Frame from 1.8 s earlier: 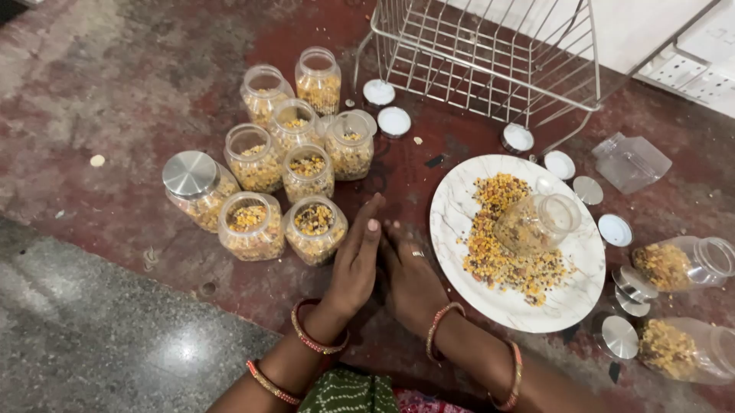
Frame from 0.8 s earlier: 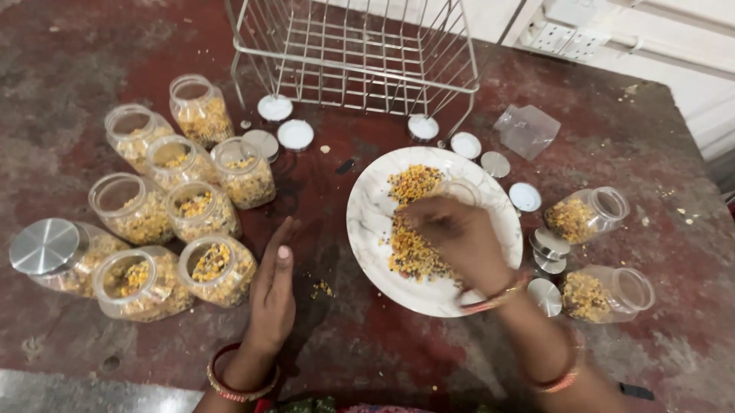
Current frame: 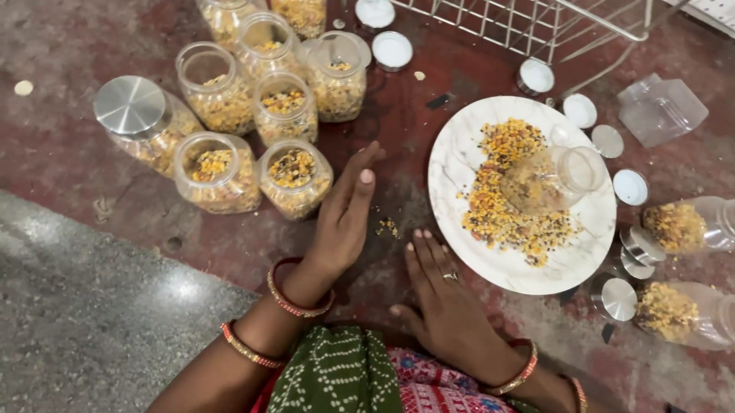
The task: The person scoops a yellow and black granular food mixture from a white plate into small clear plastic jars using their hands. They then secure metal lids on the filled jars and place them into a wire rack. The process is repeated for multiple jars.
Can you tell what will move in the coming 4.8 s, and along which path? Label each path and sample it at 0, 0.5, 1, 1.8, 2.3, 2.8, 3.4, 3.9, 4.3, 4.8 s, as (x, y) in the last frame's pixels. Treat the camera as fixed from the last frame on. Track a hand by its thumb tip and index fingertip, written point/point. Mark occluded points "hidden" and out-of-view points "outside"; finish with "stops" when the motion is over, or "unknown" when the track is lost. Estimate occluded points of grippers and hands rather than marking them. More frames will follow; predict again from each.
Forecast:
small clear plastic jar: (551, 179) (551, 179) (551, 179) (551, 179) (551, 179) (551, 179) (551, 179) (551, 179) (539, 173) (564, 162)
left hand: (366, 174)/(375, 146) (361, 172)/(370, 144) (364, 174)/(374, 148) (364, 172)/(374, 147) (363, 169)/(373, 144) (358, 170)/(370, 147) (362, 172)/(371, 151) (402, 251)/(367, 187) (430, 270)/(402, 203) (395, 283)/(394, 224)
right hand: (392, 306)/(411, 244) (372, 260)/(369, 233) (386, 279)/(375, 251) (573, 186)/(571, 174) (356, 282)/(386, 211) (399, 297)/(381, 269) (484, 227)/(483, 217) (587, 185)/(605, 163) (539, 191)/(568, 186) (564, 186)/(589, 187)

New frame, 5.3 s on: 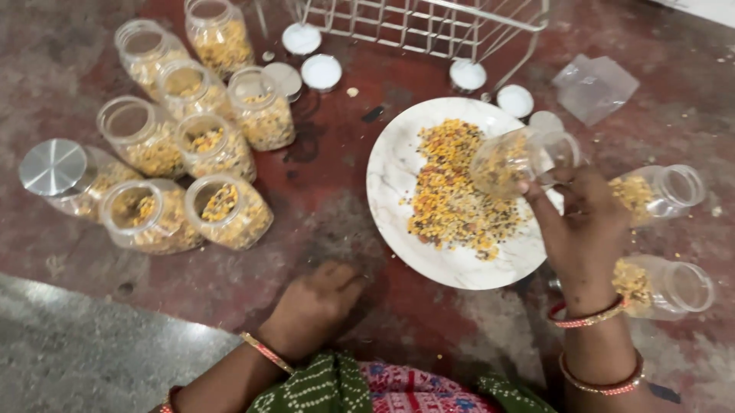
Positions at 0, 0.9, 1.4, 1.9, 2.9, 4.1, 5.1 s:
small clear plastic jar: (523, 162) (327, 145) (318, 143) stops
small clear plastic jar: (596, 88) (596, 88) (596, 88) (621, 84) (564, 162) (467, 131) (467, 131)
yellow and black grain mixture: (457, 193) (457, 193) (457, 193) (457, 193) (464, 216) (490, 214) (508, 201)
left hand: (350, 301)/(364, 281) (355, 200)/(287, 141) (388, 244)/(358, 191) (481, 190)/(458, 120) (501, 197)/(512, 147) (478, 230)/(457, 187) (496, 161)/(526, 165)
right hand: (528, 184)/(556, 179) (329, 165)/(347, 145) (552, 90)/(564, 74) (595, 107)/(651, 58) (546, 180)/(606, 148) (551, 186)/(540, 170) (540, 184)/(524, 171)

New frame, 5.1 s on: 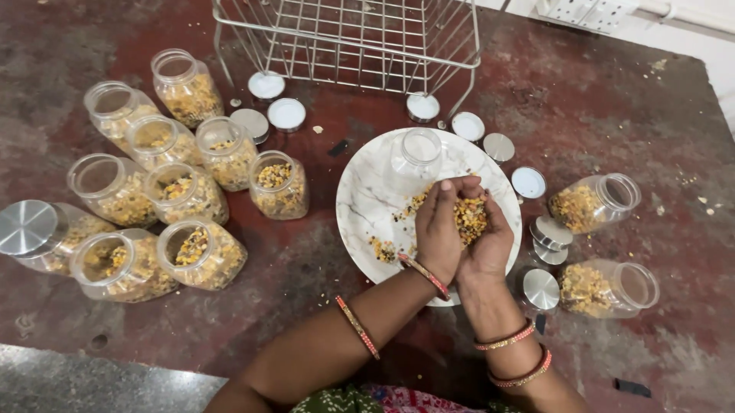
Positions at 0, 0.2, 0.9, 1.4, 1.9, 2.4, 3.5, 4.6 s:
small clear plastic jar: (415, 161) (415, 161) (415, 161) (417, 168) (420, 187) (418, 187) (420, 189) (396, 168)
yellow and black grain mixture: (466, 220) (466, 221) (422, 211) (470, 204) (482, 156) (477, 155) (470, 164) (424, 240)
left hand: (445, 185)/(473, 186) (442, 179)/(472, 185) (485, 211)/(500, 207) (432, 197)/(401, 131) (429, 219)/(410, 156) (430, 217)/(405, 155) (430, 221)/(406, 156) (415, 199)/(382, 139)
right hand: (492, 201)/(476, 191) (494, 200)/(478, 187) (480, 199)/(459, 194) (487, 178)/(482, 186) (505, 120)/(496, 136) (502, 115)/(492, 141) (510, 110)/(490, 150) (501, 138)/(486, 166)

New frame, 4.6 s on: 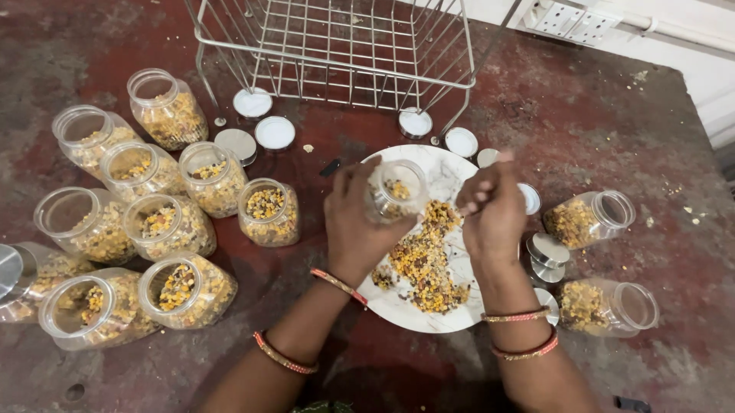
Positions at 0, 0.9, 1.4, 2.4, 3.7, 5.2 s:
small clear plastic jar: (394, 192) (384, 190) (377, 184) (408, 206) (413, 212) (412, 212)
yellow and black grain mixture: (425, 262) (425, 262) (401, 270) (460, 217) (422, 276) (422, 276)
left hand: (415, 224)/(378, 163) (408, 214)/(365, 160) (402, 209)/(358, 156) (429, 238)/(394, 173) (428, 246)/(406, 178) (429, 246)/(407, 178)
right hand: (501, 160)/(486, 188) (430, 224)/(449, 179) (397, 289)/(391, 249) (471, 186)/(466, 202) (498, 127)/(483, 160) (504, 132)/(482, 173)

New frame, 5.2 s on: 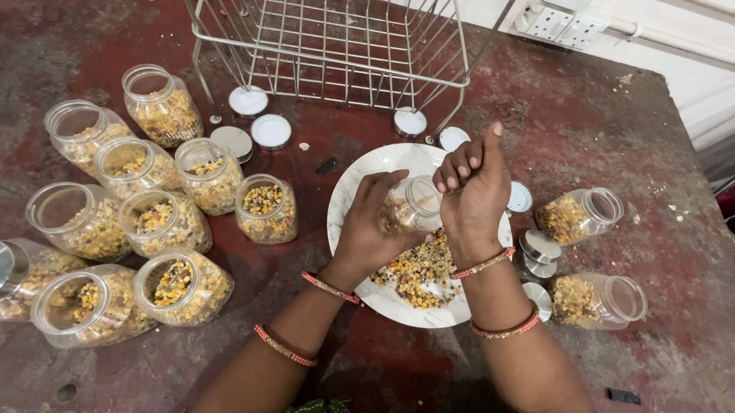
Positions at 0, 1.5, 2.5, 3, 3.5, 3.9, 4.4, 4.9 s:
small clear plastic jar: (411, 205) (381, 176) (389, 184) (403, 197) (407, 206) stops
yellow and black grain mixture: (420, 268) (384, 265) (444, 214) (415, 264) stops
left hand: (427, 239)/(405, 173) (401, 203)/(361, 149) (409, 212)/(375, 153) (419, 229)/(394, 165) (425, 242)/(405, 173) stops
right hand: (501, 126)/(480, 167) (380, 262)/(383, 233) (451, 181)/(447, 199) (484, 153)/(484, 186) (489, 112)/(473, 155) (489, 116)/(469, 160) stops

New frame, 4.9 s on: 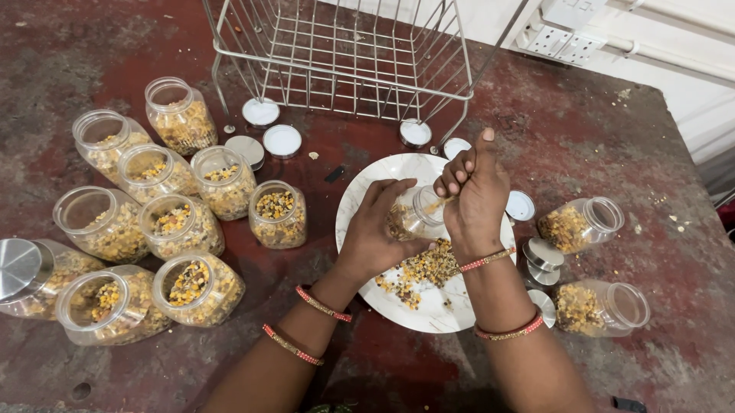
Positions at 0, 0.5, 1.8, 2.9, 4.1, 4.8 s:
small clear plastic jar: (415, 213) (415, 214) (416, 213) (391, 191) (366, 177) (371, 182)
yellow and black grain mixture: (423, 270) (423, 270) (423, 270) (408, 262) (396, 294) (422, 271)
left hand: (433, 247)/(413, 180) (434, 248)/(413, 182) (434, 247)/(416, 181) (415, 219)/(378, 162) (394, 201)/(340, 150) (398, 205)/(349, 152)
right hand: (495, 131)/(475, 169) (492, 132)/(474, 167) (486, 143)/(465, 185) (420, 267)/(450, 223) (368, 264)/(365, 241) (386, 359)/(375, 285)

